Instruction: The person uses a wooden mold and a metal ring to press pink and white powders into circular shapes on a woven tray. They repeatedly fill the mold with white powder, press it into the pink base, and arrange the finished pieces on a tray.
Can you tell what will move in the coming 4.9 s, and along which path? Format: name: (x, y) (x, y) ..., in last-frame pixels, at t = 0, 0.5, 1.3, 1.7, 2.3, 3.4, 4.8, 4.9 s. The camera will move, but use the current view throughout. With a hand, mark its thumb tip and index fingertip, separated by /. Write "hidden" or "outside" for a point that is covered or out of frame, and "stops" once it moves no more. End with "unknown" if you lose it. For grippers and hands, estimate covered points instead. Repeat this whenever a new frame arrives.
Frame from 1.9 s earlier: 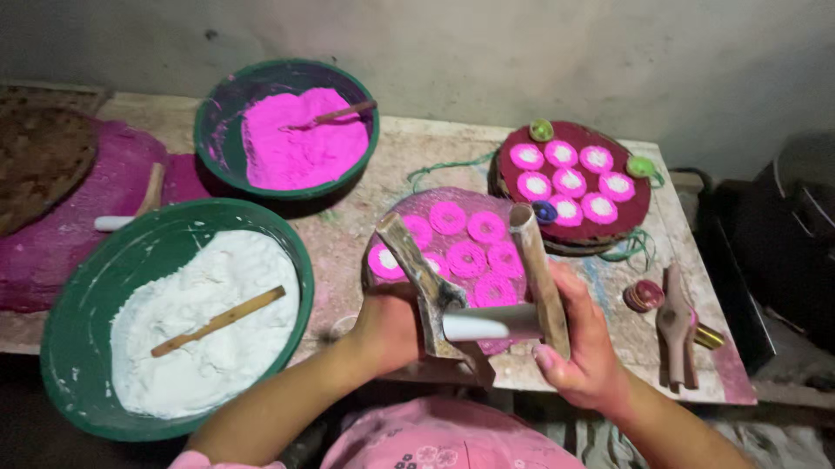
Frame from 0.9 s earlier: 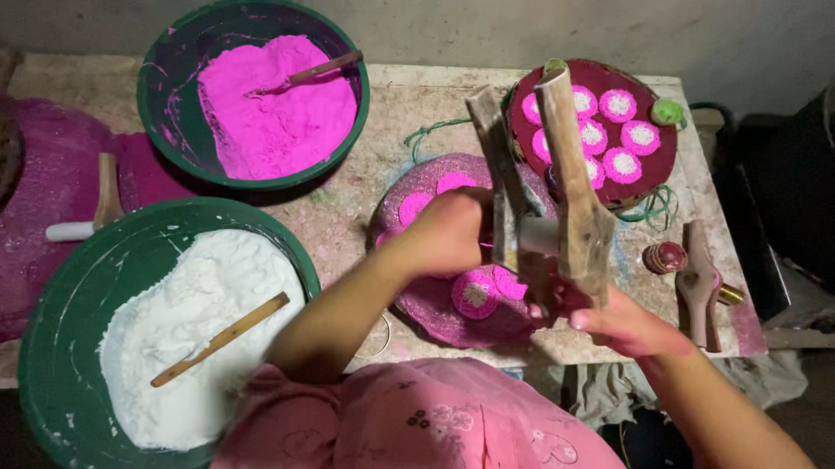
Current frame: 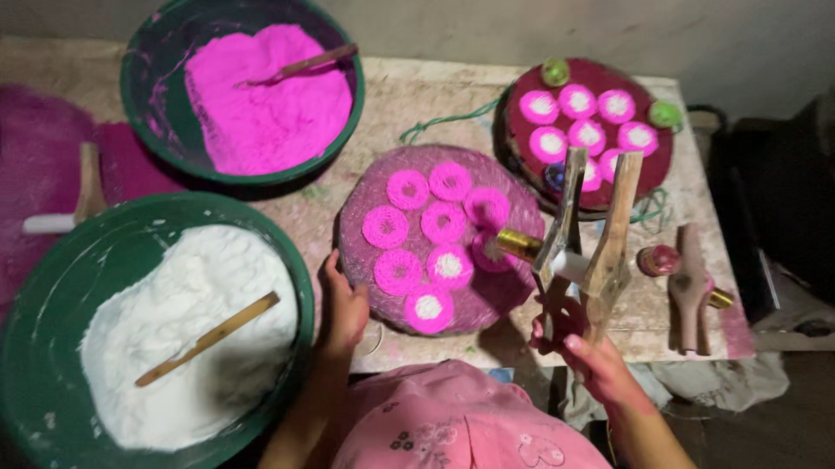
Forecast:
wooden dough press with brass nozzle: (583, 261) (600, 283) (506, 299) (482, 271) (491, 251) (493, 193) (516, 233) (512, 224)
pink mesh liner with nine pink-and-white rounds: (440, 238) (473, 268) (483, 254) stops
woven bamboo tray with pink mesh cover: (440, 244) (473, 272) (481, 259) stops
left hand: (365, 273)/(334, 235) (410, 322)/(382, 284) (402, 190)/(442, 198) (393, 193)/(411, 204) (396, 167)/(415, 170) (408, 103)/(426, 115) (441, 147)/(455, 170) (445, 134)/(460, 158)
right hand: (572, 340)/(543, 301) (577, 358)/(564, 317) (557, 315)/(528, 347) (521, 302)/(520, 324) (538, 277)/(520, 308) (539, 220)/(543, 237) (538, 259)/(543, 266) (538, 252)/(538, 258)

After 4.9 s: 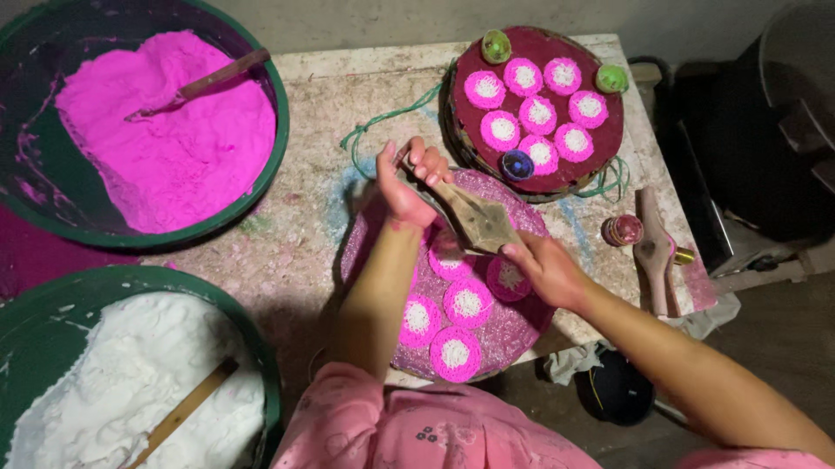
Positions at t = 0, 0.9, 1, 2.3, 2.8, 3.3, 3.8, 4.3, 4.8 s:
wooden dough press with brass nozzle: (479, 221) (475, 172) (493, 184) (558, 198) (609, 328) (612, 362) (625, 373) (646, 386) (601, 301)
left hand: (391, 137)/(413, 161) (390, 88)/(411, 115) (415, 95)/(430, 119) (499, 190)/(494, 159) (572, 343)/(590, 297) (584, 419)/(597, 382) (601, 455)/(595, 407) (609, 458)/(616, 410) (327, 260)/(310, 236)
right hand: (510, 246)/(509, 247) (502, 200)/(502, 199) (521, 216)/(509, 220) (563, 219)/(554, 241) (545, 313)/(524, 350) (521, 366)/(523, 401) (517, 365)/(523, 396) (549, 338)/(536, 374) (571, 324)/(602, 323)

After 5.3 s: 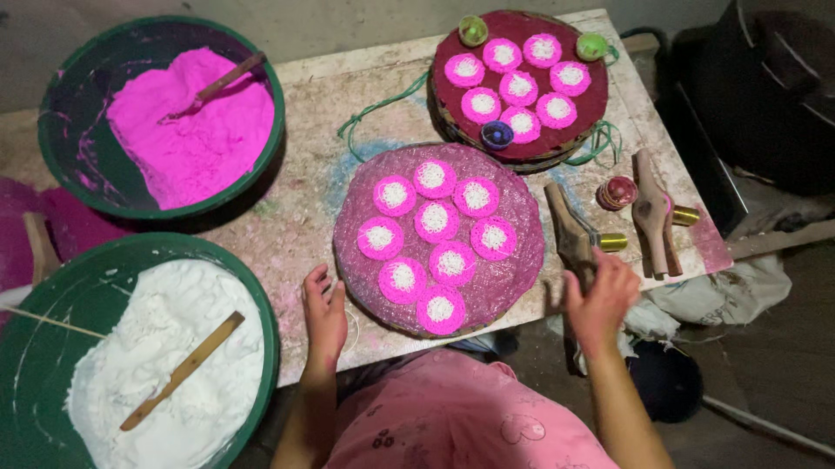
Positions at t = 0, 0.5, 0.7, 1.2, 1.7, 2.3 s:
pink mesh liner with nine pink-and-white rounds: (438, 238) (438, 238) (438, 238) (438, 238) (418, 239) (542, 46)
woven bamboo tray with pink mesh cover: (438, 244) (438, 244) (438, 244) (438, 244) (419, 246) (540, 57)
left hand: (343, 275)/(324, 255) (352, 268)/(337, 249) (354, 274)/(344, 254) (373, 273)/(365, 257) (335, 293)/(321, 266) (451, 68)/(461, 40)
right hand: (562, 275)/(592, 250) (439, 258)/(439, 249) (423, 240)/(421, 234) (533, 214)/(541, 188) (527, 258)/(526, 237) (612, 77)/(607, 58)

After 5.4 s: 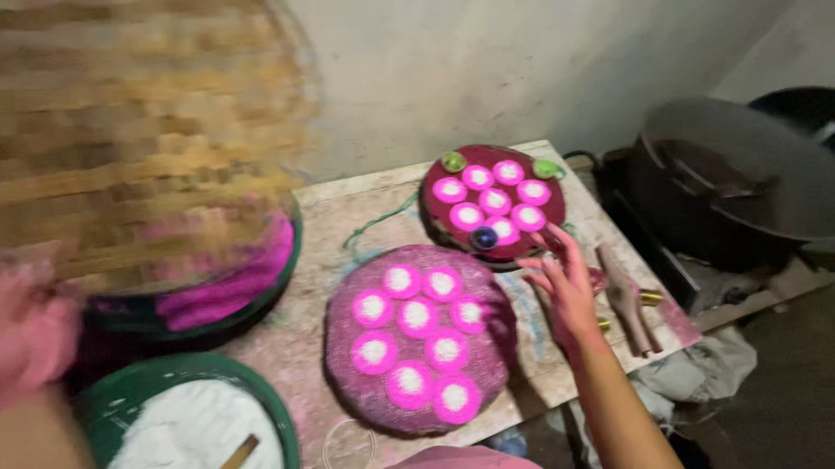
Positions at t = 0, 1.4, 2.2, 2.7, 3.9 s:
pink mesh liner with nine pink-and-white rounds: (417, 339) (420, 335) (405, 338) (450, 232) (485, 197)
round bamboo lattice tray: (150, 141) (513, 243) stops
left hand: (43, 270)/(22, 245) (330, 302)/(316, 282) (324, 341)/(312, 343) (374, 204)/(366, 201) (410, 233)/(410, 218)
right hand: (549, 264)/(553, 235) (501, 295)/(502, 289) (456, 280)/(460, 270) (530, 176)/(527, 175) (557, 232)/(556, 230)

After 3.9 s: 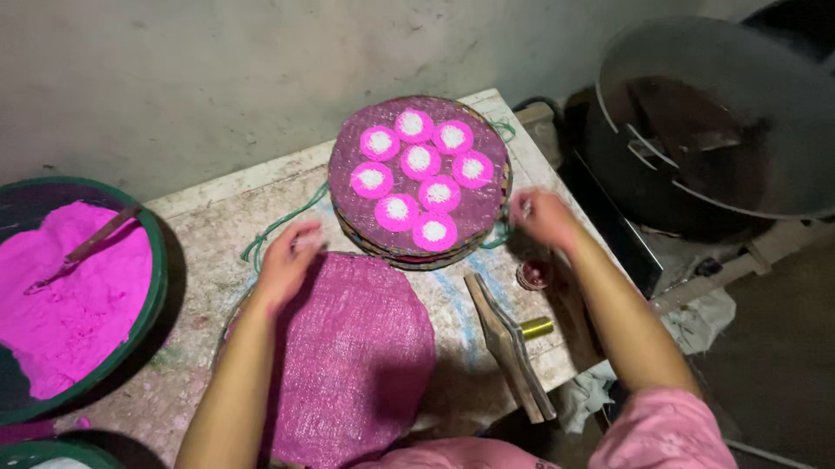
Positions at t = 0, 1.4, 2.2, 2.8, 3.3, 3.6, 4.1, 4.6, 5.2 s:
small translucent red cup: (534, 274) (335, 381) (345, 396) (363, 355) (370, 190) (364, 201) (364, 201) (364, 293) (363, 200)
small translucent yellow cup: hidden hidden (349, 421) hidden hidden hidden hidden (368, 311) (362, 322)
small translucent dark red cup: hidden hidden hidden hidden hidden hidden hidden (352, 302) (341, 328)
left hand: (324, 236)/(325, 215) (338, 354)/(341, 331) (333, 407)/(339, 380) (348, 362)/(363, 335) (361, 362)/(365, 336) (335, 389)/(339, 368) (338, 377)/(344, 354) (349, 302)/(354, 277) (328, 331)/(338, 307)
right hand: (506, 211)/(505, 208) (433, 111)/(430, 99) (441, 94)/(440, 86) (375, 365)/(339, 339) (371, 209)/(366, 183) (371, 224)/(350, 175) (373, 223)/(354, 175) (383, 318)/(349, 287) (370, 220)/(355, 184)

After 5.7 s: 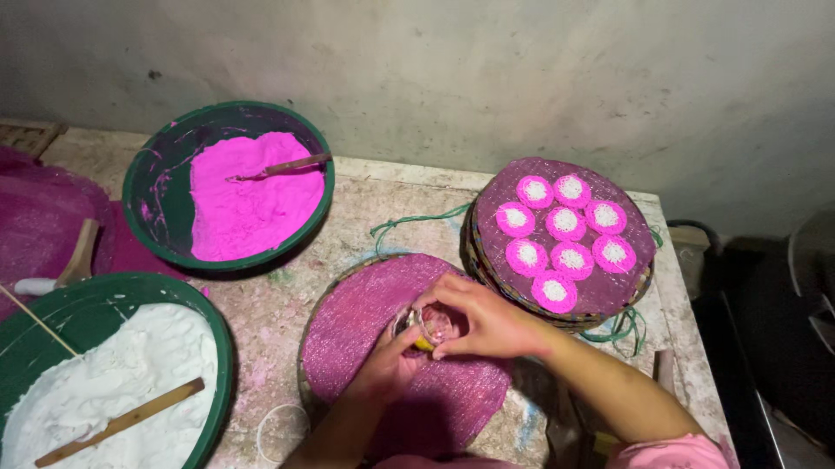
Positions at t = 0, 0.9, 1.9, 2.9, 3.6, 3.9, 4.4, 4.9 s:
wooden dough press with brass nozzle: (566, 430) (566, 430) (566, 430) (566, 430) (570, 429) (600, 440) (579, 419) (533, 403)
woven bamboo tray with pink mesh cover: (404, 358) (404, 358) (404, 358) (397, 350) (388, 353) stops
small translucent red cup: (440, 323) (492, 237) stops
small translucent yellow cup: (424, 341) (437, 308) (548, 164) stops
small translucent dark red cup: (407, 326) (421, 311) (447, 347) (617, 290) stops
thin white ring mold: (283, 434) (283, 434) (283, 434) (283, 434) (283, 434) (283, 434) (299, 428) (381, 388)
left hand: (414, 329)/(429, 304) (415, 305)/(433, 288) (453, 344)/(459, 322) (346, 396)/(362, 381) (307, 452)/(308, 416) (298, 449)/(299, 444) (297, 461)/(297, 452) (434, 446)/(443, 397)
right hand: (441, 361)/(423, 311) (438, 287)/(425, 282) (443, 347)/(431, 341) (470, 398)/(479, 394) (575, 457)/(627, 456) outside (569, 463)/(602, 445) (529, 454)/(557, 431)

